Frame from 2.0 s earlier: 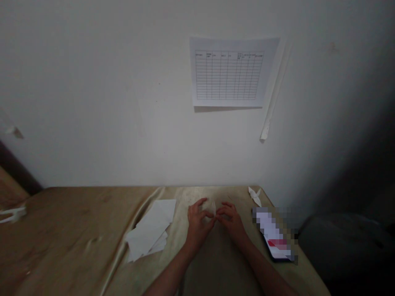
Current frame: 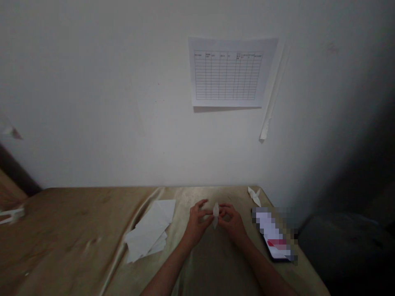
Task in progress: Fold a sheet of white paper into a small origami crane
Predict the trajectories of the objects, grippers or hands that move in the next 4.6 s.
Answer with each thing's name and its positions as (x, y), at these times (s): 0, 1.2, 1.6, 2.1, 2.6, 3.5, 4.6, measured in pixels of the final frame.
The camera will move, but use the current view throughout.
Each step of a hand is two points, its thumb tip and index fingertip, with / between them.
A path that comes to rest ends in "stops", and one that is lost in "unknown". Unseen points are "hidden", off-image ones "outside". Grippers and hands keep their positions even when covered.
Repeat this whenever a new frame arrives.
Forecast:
left hand: (212, 217)/(213, 213) (209, 221)/(211, 220) (209, 221)/(210, 220) (211, 220)/(212, 218) (213, 222)/(212, 219) (213, 228)/(212, 220) (210, 221)/(211, 219)
right hand: (218, 218)/(221, 220) (218, 220)/(218, 218) (216, 220)/(214, 219) (218, 218)/(213, 217) (218, 218)/(214, 218) (217, 219)/(214, 218) (218, 233)/(215, 218)

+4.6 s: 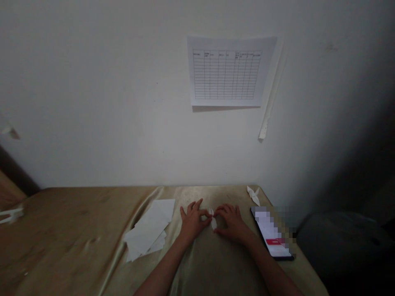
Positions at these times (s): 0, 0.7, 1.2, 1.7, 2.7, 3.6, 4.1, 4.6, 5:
left hand: (209, 220)/(210, 218) (214, 224)/(211, 218) (215, 234)/(212, 218) (214, 228)/(214, 217) (214, 227)/(214, 213) (214, 228)/(213, 208) (214, 226)/(214, 213) (213, 212)/(212, 211) (214, 215)/(212, 211)
right hand: (217, 232)/(214, 217) (222, 222)/(217, 216) (222, 220)/(217, 215) stops

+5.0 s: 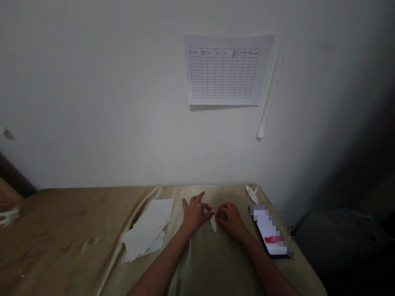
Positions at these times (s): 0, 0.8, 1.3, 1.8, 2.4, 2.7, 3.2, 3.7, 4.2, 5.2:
left hand: (213, 214)/(211, 210) (216, 228)/(212, 208) (217, 238)/(212, 209) (216, 236)/(212, 209) (211, 234)/(211, 219) (212, 230)/(212, 223) (210, 221)/(210, 221) stops

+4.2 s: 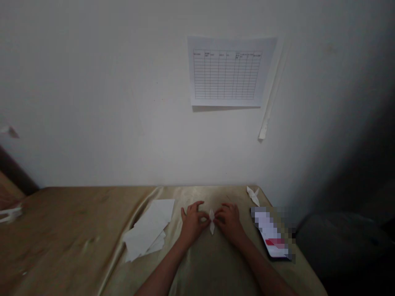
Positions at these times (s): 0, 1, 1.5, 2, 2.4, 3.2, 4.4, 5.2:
left hand: (207, 222)/(210, 220) (208, 221)/(210, 221) (209, 221)/(209, 220) (208, 220)/(209, 212) (209, 221)/(210, 219) (209, 220)/(210, 209) (207, 218)/(207, 215) (207, 217)/(209, 215)
right hand: (215, 219)/(213, 220) (215, 218)/(214, 220) (213, 217)/(214, 220) (213, 217)/(216, 219) (213, 216)/(214, 217) (214, 218)/(211, 211) (213, 218)/(212, 217) (216, 219)/(213, 220)

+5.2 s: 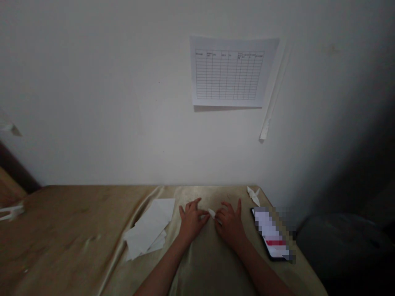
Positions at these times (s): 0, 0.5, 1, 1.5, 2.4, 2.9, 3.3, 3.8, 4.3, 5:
left hand: (208, 217)/(209, 215) (208, 219)/(208, 212) (205, 224)/(209, 220) (208, 225)/(210, 220) (208, 222)/(209, 222) stops

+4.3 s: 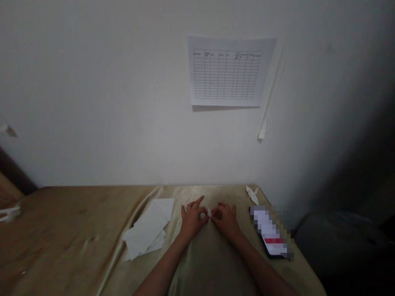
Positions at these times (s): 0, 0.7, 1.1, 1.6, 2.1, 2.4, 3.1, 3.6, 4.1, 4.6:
left hand: (206, 218)/(207, 217) (207, 219)/(209, 218) (208, 219)/(210, 215) (207, 219)/(207, 209) (207, 219)/(209, 216) (208, 217)/(209, 212) (207, 218)/(208, 206) (207, 219)/(209, 206) (207, 217)/(208, 203) (207, 216)/(209, 214)
right hand: (213, 217)/(212, 216) (212, 216)/(210, 216) (212, 217)/(210, 216) (213, 218)/(209, 210) (213, 218)/(212, 216) (212, 217)/(211, 212) (213, 218)/(213, 208) (213, 218)/(212, 212) (214, 215)/(213, 214) (213, 213)/(215, 211)

